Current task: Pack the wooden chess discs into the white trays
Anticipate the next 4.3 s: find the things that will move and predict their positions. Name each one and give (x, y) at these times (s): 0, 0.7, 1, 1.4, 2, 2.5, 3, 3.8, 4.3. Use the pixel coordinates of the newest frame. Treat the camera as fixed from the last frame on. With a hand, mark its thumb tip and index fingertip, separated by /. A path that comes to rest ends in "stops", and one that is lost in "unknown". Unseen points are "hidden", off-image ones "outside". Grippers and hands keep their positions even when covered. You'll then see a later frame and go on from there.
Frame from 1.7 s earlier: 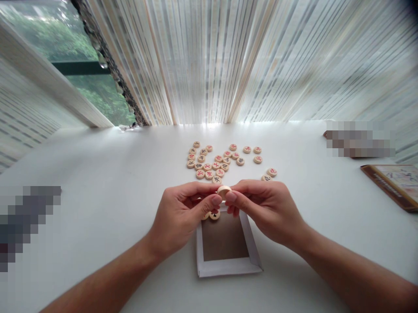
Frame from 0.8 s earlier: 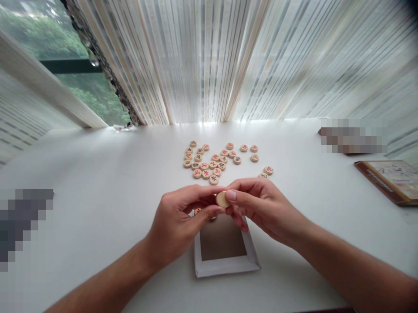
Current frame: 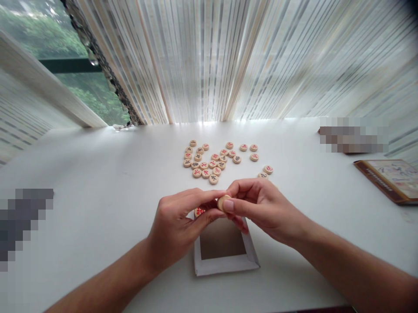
wooden chess disc with black character: (224, 203) (220, 198) (221, 201) (217, 203) (212, 213) stops
left hand: (224, 212)/(230, 197) (213, 199)/(219, 201) (211, 201)/(220, 205) (198, 188)/(208, 185) (198, 191)/(211, 187) (198, 191)/(211, 187) (198, 190)/(212, 187) (192, 177)/(198, 173) (188, 175)/(194, 172)
right hand: (220, 212)/(226, 212) (215, 215)/(212, 195) (216, 211)/(214, 199) (219, 210)/(216, 203) (216, 215)/(210, 211) (215, 216)/(211, 211) (215, 217)/(210, 210) (232, 174)/(230, 179) (229, 174)/(226, 176)

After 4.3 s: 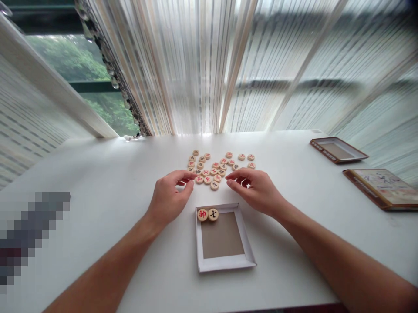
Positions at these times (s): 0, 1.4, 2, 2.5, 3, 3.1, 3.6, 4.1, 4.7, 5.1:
wooden chess disc with red character: (214, 171) (215, 190) (217, 195) (218, 195) (219, 196) (219, 195) (218, 193) (219, 195) (224, 198) (220, 196)
left hand: (193, 181)/(197, 178) (210, 187)/(213, 193) (223, 206)/(218, 197) (224, 206)/(220, 192) (226, 207)/(223, 191) (225, 204)/(223, 189) (221, 198)/(221, 184) (225, 205)/(222, 189) (225, 210)/(227, 202) (226, 209)/(222, 193)
right hand: (229, 180)/(226, 182) (217, 197)/(212, 187) (218, 203)/(216, 193) (219, 204)/(217, 193) (219, 203)/(219, 195) (221, 199)/(218, 192) (222, 193)/(215, 183) (218, 205)/(213, 186) (216, 210)/(219, 200) (220, 194)/(215, 190)

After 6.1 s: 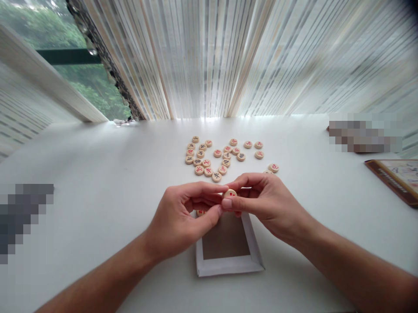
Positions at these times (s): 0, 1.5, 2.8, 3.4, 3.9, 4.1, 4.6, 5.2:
wooden chess disc with red character: (230, 196) (223, 189) (224, 193) (228, 200) (228, 194) (232, 198) (226, 199) (222, 193)
left hand: (228, 209)/(235, 192) (224, 197)/(223, 185) (230, 207)/(228, 185) (231, 210)/(237, 191) (227, 203)/(233, 183) (229, 207)/(239, 186) (232, 211)/(236, 191) (228, 202)/(227, 189)
right hand: (222, 213)/(228, 197) (224, 203)/(224, 187) (223, 200)/(222, 205) (224, 196)/(230, 209) (222, 211)/(223, 201) (219, 215)/(228, 205) (220, 210)/(227, 212) (224, 201)/(213, 196)

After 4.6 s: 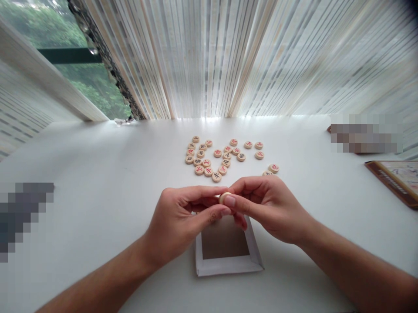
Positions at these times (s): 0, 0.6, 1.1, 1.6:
left hand: (231, 211)/(236, 191) (228, 201)/(227, 189) (220, 199)/(228, 195) (222, 197)/(223, 185)
right hand: (219, 210)/(226, 212) (223, 201)/(213, 196) (222, 210)/(219, 192) (222, 205)/(222, 196)

